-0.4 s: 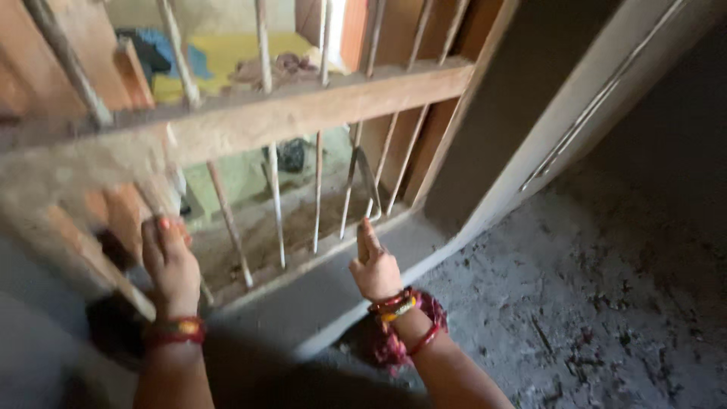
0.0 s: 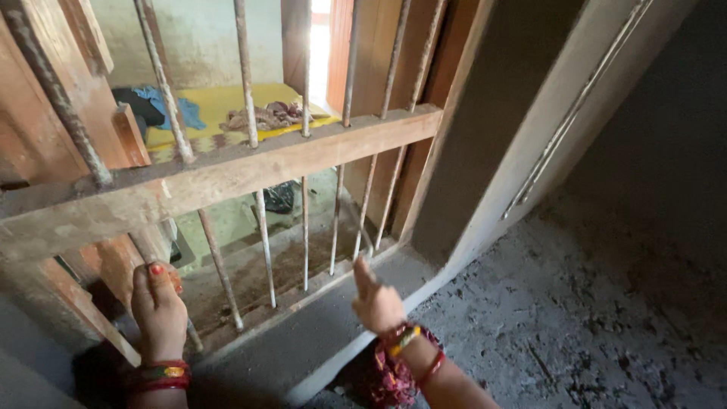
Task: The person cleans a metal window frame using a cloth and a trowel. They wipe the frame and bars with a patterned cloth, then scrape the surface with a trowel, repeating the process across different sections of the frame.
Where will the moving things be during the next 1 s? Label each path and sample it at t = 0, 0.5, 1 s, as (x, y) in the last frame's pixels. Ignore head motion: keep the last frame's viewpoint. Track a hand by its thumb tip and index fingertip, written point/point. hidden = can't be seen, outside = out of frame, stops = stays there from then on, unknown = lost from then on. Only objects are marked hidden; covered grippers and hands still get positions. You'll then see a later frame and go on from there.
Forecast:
right hand: (361, 298)/(362, 260) (391, 288)/(380, 249) (402, 281)/(379, 253)

